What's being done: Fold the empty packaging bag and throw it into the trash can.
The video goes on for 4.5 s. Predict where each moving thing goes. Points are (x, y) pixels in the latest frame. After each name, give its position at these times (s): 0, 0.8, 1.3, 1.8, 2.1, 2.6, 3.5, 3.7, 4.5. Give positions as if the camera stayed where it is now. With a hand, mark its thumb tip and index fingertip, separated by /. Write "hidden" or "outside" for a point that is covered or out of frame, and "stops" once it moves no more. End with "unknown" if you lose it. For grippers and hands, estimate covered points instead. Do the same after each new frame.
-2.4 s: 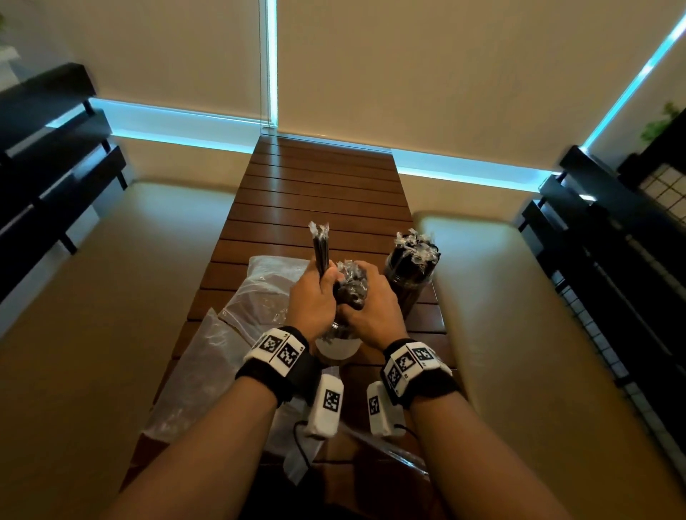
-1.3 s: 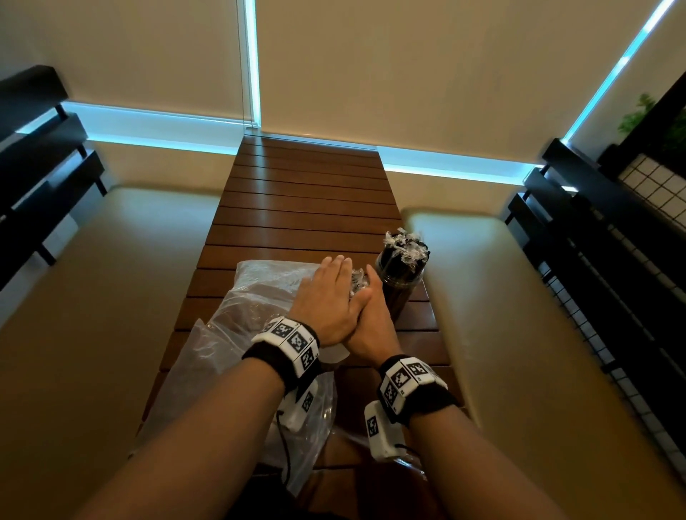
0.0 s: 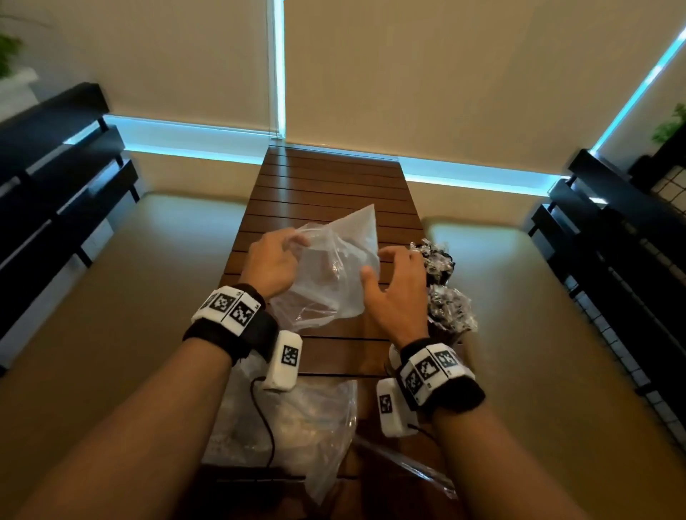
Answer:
clear plastic packaging bag: (327, 268) (307, 231) (309, 247) (279, 241) (264, 215) (286, 198) (287, 238) (301, 241) (297, 245)
left hand: (288, 253)/(312, 248) (285, 184)/(271, 181) (283, 203)/(268, 207) (247, 182)/(251, 184) (193, 154)/(202, 162) (177, 160)/(192, 165) (228, 179)/(217, 210) (268, 210)/(233, 180) (248, 217)/(261, 241)
right hand: (364, 265)/(379, 252) (315, 278)/(321, 279) (355, 207)/(364, 203) (305, 271)/(306, 254) (320, 267)/(319, 277) (336, 221)/(374, 212) (343, 190)/(341, 193) (336, 191)/(331, 196) (349, 215)/(329, 232)

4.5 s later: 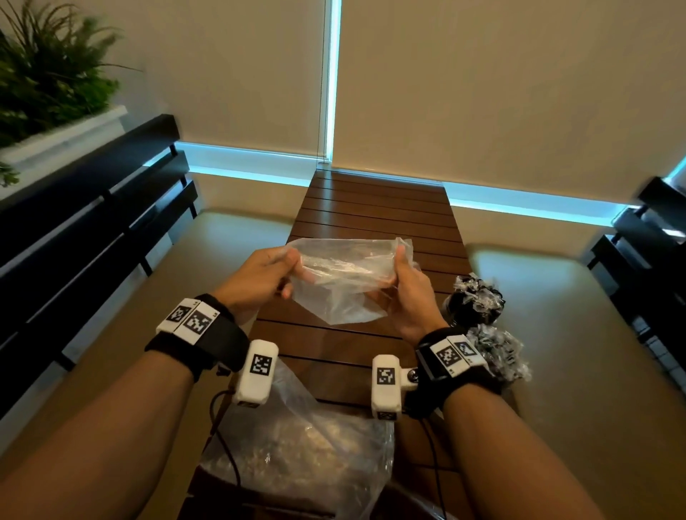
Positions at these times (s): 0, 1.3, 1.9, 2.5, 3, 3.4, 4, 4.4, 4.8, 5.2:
clear plastic packaging bag: (343, 278) (338, 334) (349, 367) (345, 368) (346, 370) (344, 374) (344, 375) (344, 322) (342, 276) (343, 277)
left hand: (299, 248)/(309, 272) (303, 353)/(312, 340) (324, 370)/(314, 382) (329, 401)/(327, 386) (309, 376)/(318, 361) (307, 374)/(310, 371) (320, 392)/(323, 363) (333, 319)/(328, 322) (328, 262)/(347, 265) (326, 260)/(335, 255)
right hand: (396, 249)/(375, 264) (350, 351)/(345, 351) (361, 384)/(357, 379) (356, 410)/(355, 379) (375, 384)/(365, 371) (379, 373)/(371, 358) (365, 391)/(356, 370) (364, 336)/(359, 326) (342, 298)/(334, 284) (354, 298)/(346, 305)

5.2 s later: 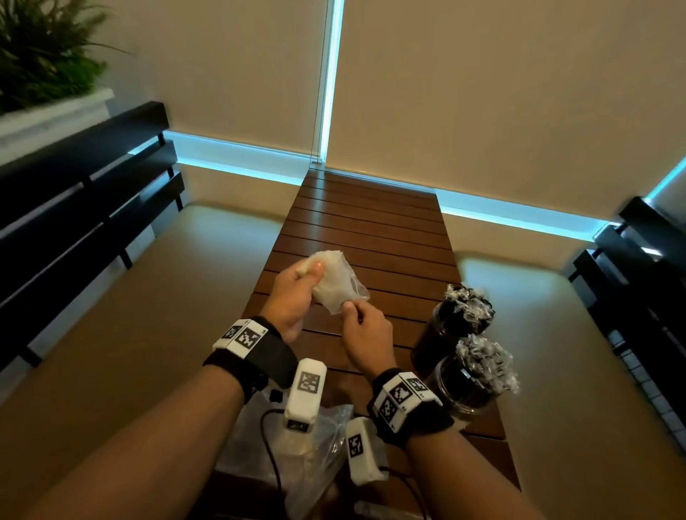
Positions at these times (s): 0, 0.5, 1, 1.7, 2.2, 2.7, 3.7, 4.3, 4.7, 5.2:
clear plastic packaging bag: (336, 281) (355, 297) (329, 352) hidden hidden hidden hidden hidden hidden hidden
second clear plastic packaging bag: (289, 445) (289, 445) (282, 432) (284, 455) (355, 260) (299, 364) (307, 352) (306, 388) (307, 398) (323, 407)
left hand: (319, 262)/(328, 258) (346, 293)/(331, 298) (247, 386)/(224, 377) (222, 401)/(209, 408) (320, 204)/(307, 195) (301, 418)/(310, 414) (310, 377)/(319, 382) (289, 483)/(296, 461) (285, 459)/(291, 457) (299, 461)/(290, 465)
right hand: (346, 303)/(337, 310) (344, 301)/(347, 297) (329, 362)/(328, 344) (330, 423)/(343, 432) (346, 358)/(359, 357) (374, 505)/(375, 486) (372, 390)/(375, 377) (351, 481)/(343, 451) (357, 479)/(353, 452) (358, 474)/(364, 477)

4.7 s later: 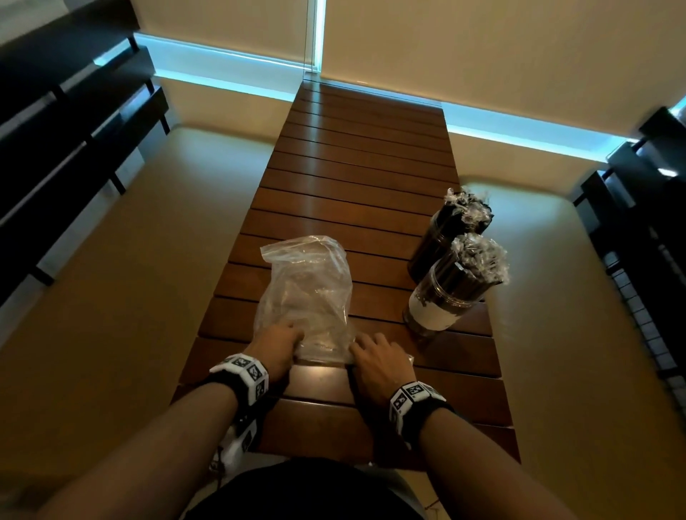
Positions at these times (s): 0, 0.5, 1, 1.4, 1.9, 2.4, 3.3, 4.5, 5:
second clear plastic packaging bag: (307, 298) (322, 306) (318, 303) (309, 295) (314, 290) (314, 291) (309, 284) (311, 292) (313, 307)
left hand: (288, 348)/(295, 347) (301, 349)/(293, 354) (291, 335)/(291, 325) (292, 353)/(289, 351) (270, 361)/(284, 341) (273, 318)/(288, 310) (261, 326)/(277, 312) (280, 326)/(285, 314) (272, 311)/(278, 299)
right hand: (355, 363)/(351, 344) (355, 359)/(360, 363) (355, 334)/(355, 322) (340, 350)/(342, 335) (337, 330)/(338, 326) (346, 320)/(346, 315) (345, 315)/(341, 308) (345, 314)/(340, 299) (347, 307)/(346, 293)

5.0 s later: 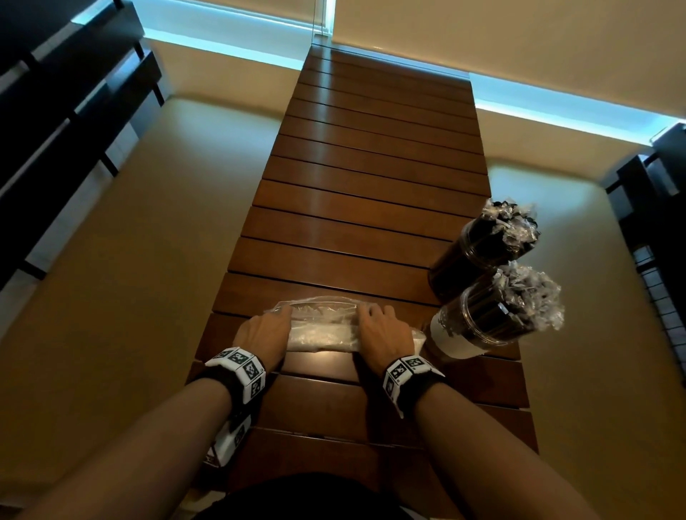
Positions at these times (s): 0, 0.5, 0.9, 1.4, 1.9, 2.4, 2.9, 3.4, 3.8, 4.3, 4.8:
clear plastic packaging bag: hidden hidden hidden hidden hidden hidden hidden (365, 215) (359, 231) (401, 199) hidden
second clear plastic packaging bag: (323, 327) (324, 328) (323, 327) (331, 335) (320, 306) (320, 258) (336, 259) (335, 206) (345, 226) (388, 215) hidden
left hand: (276, 331)/(283, 316) (280, 363)/(282, 347) (287, 318)/(287, 316) (295, 356)/(296, 336) (287, 287)/(291, 291) (339, 243)/(337, 242) (348, 256)/(360, 251) (342, 222)/(340, 186) (330, 236)/(345, 201) (345, 242)/(369, 203) unknown
right hand: (361, 329)/(360, 312) (355, 346)/(352, 328) (360, 337)/(360, 320) (355, 345)/(358, 325) (339, 309)/(343, 309) (334, 268)/(339, 270) (367, 213)/(348, 230) (396, 182)/(361, 194) (372, 194)/(320, 231) (390, 207)/(382, 188) unknown

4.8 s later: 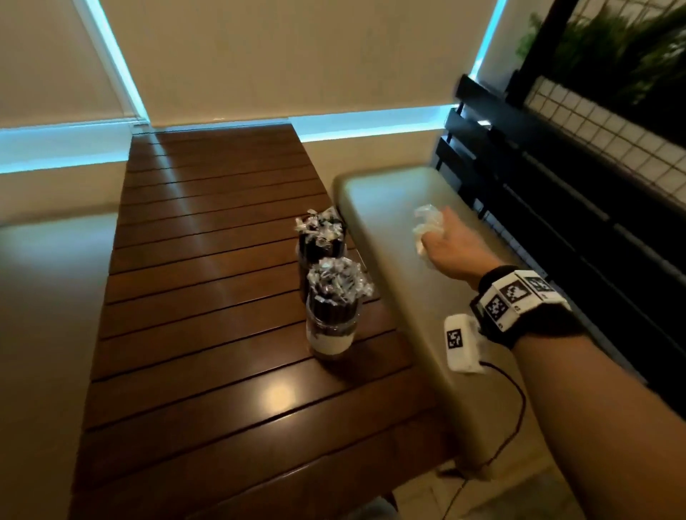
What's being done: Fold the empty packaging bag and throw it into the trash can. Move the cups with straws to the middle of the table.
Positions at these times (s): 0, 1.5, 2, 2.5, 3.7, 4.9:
clear cup of silver straws: (334, 308) (334, 308) (334, 308) (334, 308) (235, 252) (216, 211)
cup of black straws: (320, 242) (320, 242) (320, 242) hidden (284, 236) (260, 202)

